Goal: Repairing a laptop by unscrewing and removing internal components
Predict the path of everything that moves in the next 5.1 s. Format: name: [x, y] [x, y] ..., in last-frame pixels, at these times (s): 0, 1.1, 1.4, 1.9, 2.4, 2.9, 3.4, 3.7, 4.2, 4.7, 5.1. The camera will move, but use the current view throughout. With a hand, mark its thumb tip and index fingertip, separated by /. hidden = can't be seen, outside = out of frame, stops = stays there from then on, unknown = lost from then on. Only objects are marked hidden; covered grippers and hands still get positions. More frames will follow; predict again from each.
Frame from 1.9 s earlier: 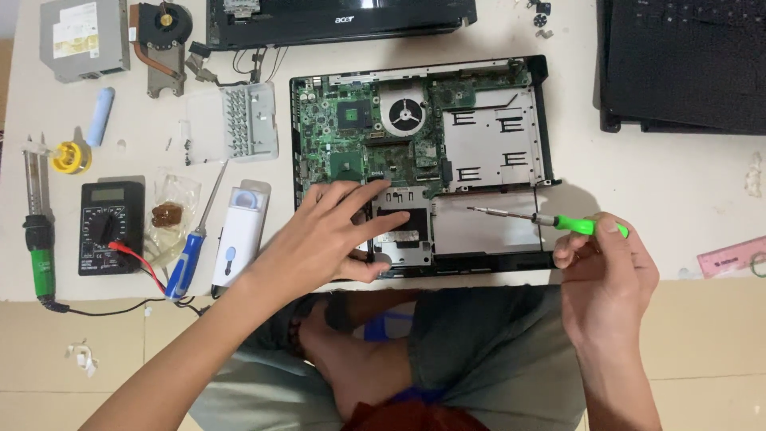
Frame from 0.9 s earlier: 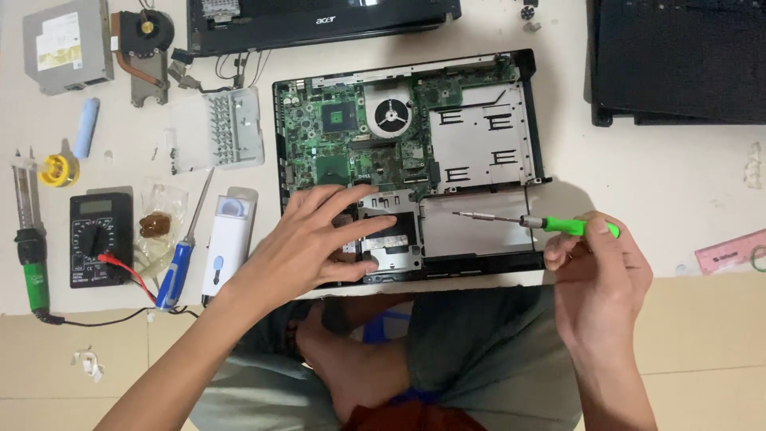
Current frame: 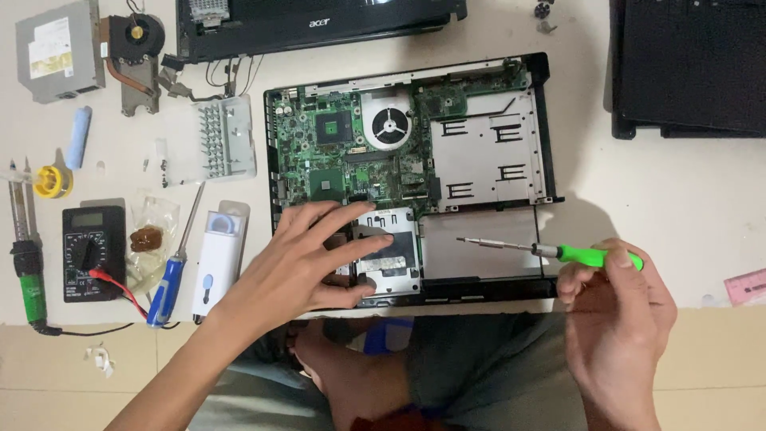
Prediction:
green-handled screwdriver: [558, 251] [557, 251] [558, 253] [552, 255] [550, 257] [548, 257] [482, 283] [436, 302] [413, 314] [400, 322] [393, 327]
metal bracket with black patch: [388, 250] [386, 250] [386, 249] [381, 252] [385, 264] [381, 263] [376, 266] stops
left hand: [370, 289]/[388, 241] [372, 292]/[390, 238] [373, 296]/[391, 237] [368, 304]/[372, 224] [374, 313]/[382, 251] [373, 310]/[378, 257] [373, 308]/[389, 247] stops
right hand: [618, 253]/[598, 253] [614, 252]/[597, 257] [613, 254]/[594, 263] [607, 258]/[592, 270] [605, 261]/[593, 268] [602, 258]/[587, 265] [524, 271]/[528, 264] [459, 290]/[466, 283] [421, 302]/[429, 308] [406, 310]/[414, 317] [398, 316]/[402, 312]

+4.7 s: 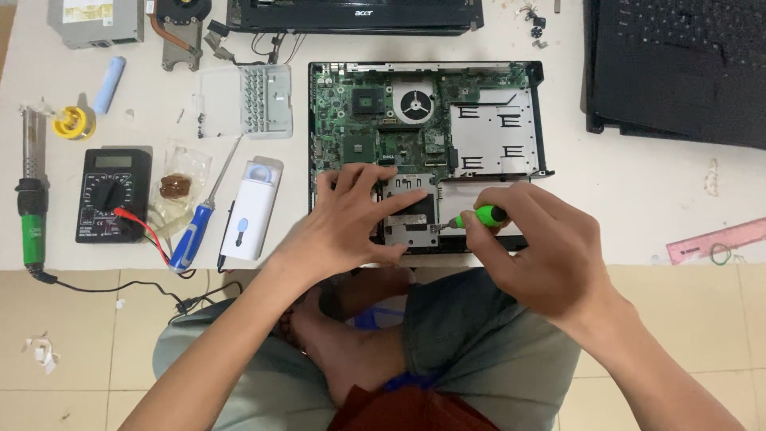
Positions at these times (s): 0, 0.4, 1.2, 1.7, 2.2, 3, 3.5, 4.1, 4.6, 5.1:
green-handled screwdriver: [464, 220] [462, 220] [464, 213] [472, 217] [458, 217] [457, 213] [467, 202] [465, 210] [461, 184] [473, 219]
left hand: [404, 247]/[422, 196] [405, 248]/[423, 196] [405, 245]/[422, 193] [405, 248]/[423, 195] [405, 245]/[422, 193] [405, 246]/[425, 191] [405, 242]/[428, 224] [405, 245]/[421, 210] [407, 246]/[413, 216] [402, 242]/[426, 231]
right hand: [470, 211]/[477, 214] [467, 211]/[471, 207] [473, 197]/[479, 197] [483, 205]/[491, 206] [453, 209]/[460, 208] [449, 207]/[455, 203] [466, 184]/[493, 200] [457, 213]/[457, 198] [449, 182]/[471, 181] [474, 225]/[474, 210]

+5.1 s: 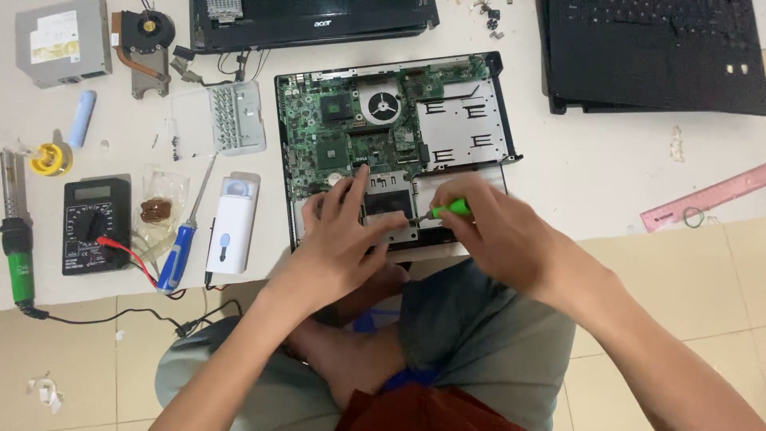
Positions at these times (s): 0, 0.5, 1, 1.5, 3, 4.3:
green-handled screwdriver: [443, 211] [450, 197] [473, 180] [459, 190] [435, 195] [526, 225]
left hand: [381, 241]/[402, 227] [389, 246]/[412, 219] [387, 246]/[414, 224] [387, 242]/[398, 238] [382, 238]/[390, 234] [413, 256]/[420, 248]
right hand: [444, 216]/[443, 202] [450, 193]/[451, 181] [481, 164]/[487, 151] [467, 178]/[472, 167] [436, 189]/[441, 179] [592, 192]/[581, 196]

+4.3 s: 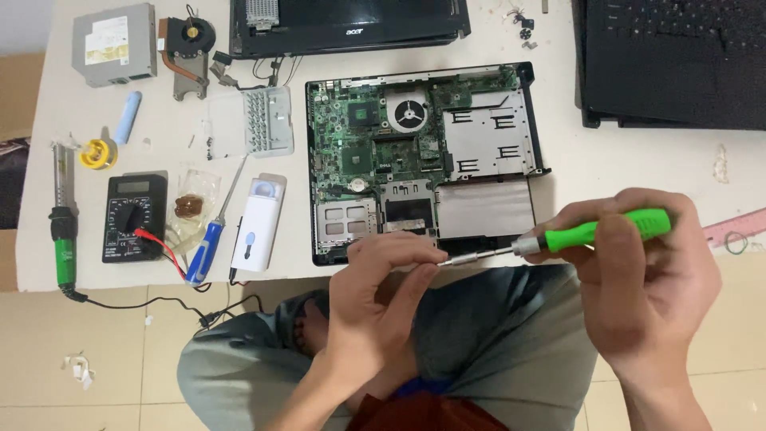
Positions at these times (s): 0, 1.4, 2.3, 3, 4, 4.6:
green-handled screwdriver: [546, 242] [515, 247] [451, 220] [449, 217] [456, 212] [458, 209]
left hand: [427, 265]/[436, 258] [397, 248]/[403, 219] [405, 234]/[406, 222] [406, 234]/[406, 221] [406, 234]/[406, 224] [445, 216]/[450, 207]
right hand: [617, 212]/[606, 215] [543, 249]/[556, 225] [458, 230]/[453, 206] [454, 225]/[452, 205] [432, 214]/[465, 213] [430, 219]/[471, 226]

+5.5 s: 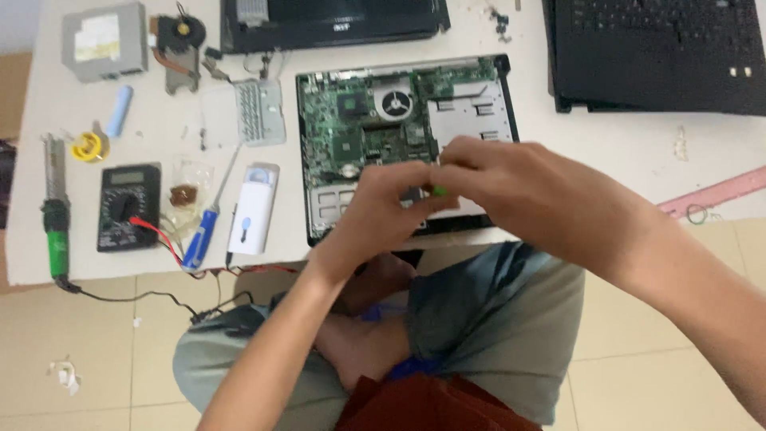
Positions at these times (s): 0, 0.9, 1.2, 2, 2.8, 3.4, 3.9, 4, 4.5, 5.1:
left hand: [458, 203]/[458, 190] [456, 201]/[445, 176] [451, 208]/[449, 184] [456, 217]/[451, 192] [445, 205]/[449, 196] [443, 202]/[442, 174] [437, 202]/[442, 189] [440, 202]/[447, 187] [437, 202]/[445, 190] [422, 198]/[429, 206]
right hand: [499, 184]/[426, 179] [419, 196]/[473, 189] [497, 185]/[450, 186] [421, 200]/[468, 200] [451, 192]/[462, 189] [464, 189]/[436, 170] [465, 186]/[461, 181] [494, 208]/[414, 190] [480, 214]/[417, 188] [416, 193]/[461, 190]

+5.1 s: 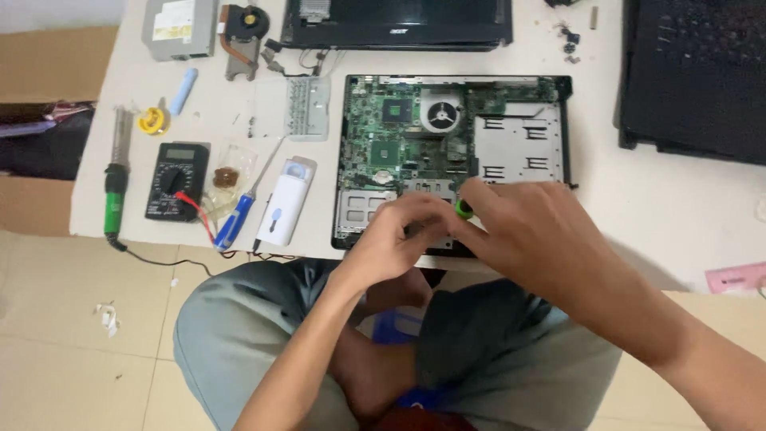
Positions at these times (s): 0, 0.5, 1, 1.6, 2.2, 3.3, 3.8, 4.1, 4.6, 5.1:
green-handled screwdriver: [462, 210] [579, 198] [648, 211] [674, 206] [661, 205] [445, 352] [452, 339] [449, 330] [492, 233] [431, 209]
left hand: [448, 220]/[455, 231] [249, 135]/[270, 120] [239, 126]/[251, 128] [255, 108]/[258, 115] [251, 123]/[259, 118] [351, 277]/[358, 272] [370, 278]/[386, 280] [370, 286]/[385, 272] [390, 243]/[398, 214] [394, 239]/[399, 206]
right hand: [443, 215]/[490, 219] [587, 182]/[587, 194] [658, 198]/[653, 210] [683, 196]/[678, 203] [667, 200]/[670, 208] [446, 364]/[455, 358] [452, 352]/[465, 344] [452, 350]/[462, 334] [485, 229]/[492, 227] [418, 213]/[423, 207]

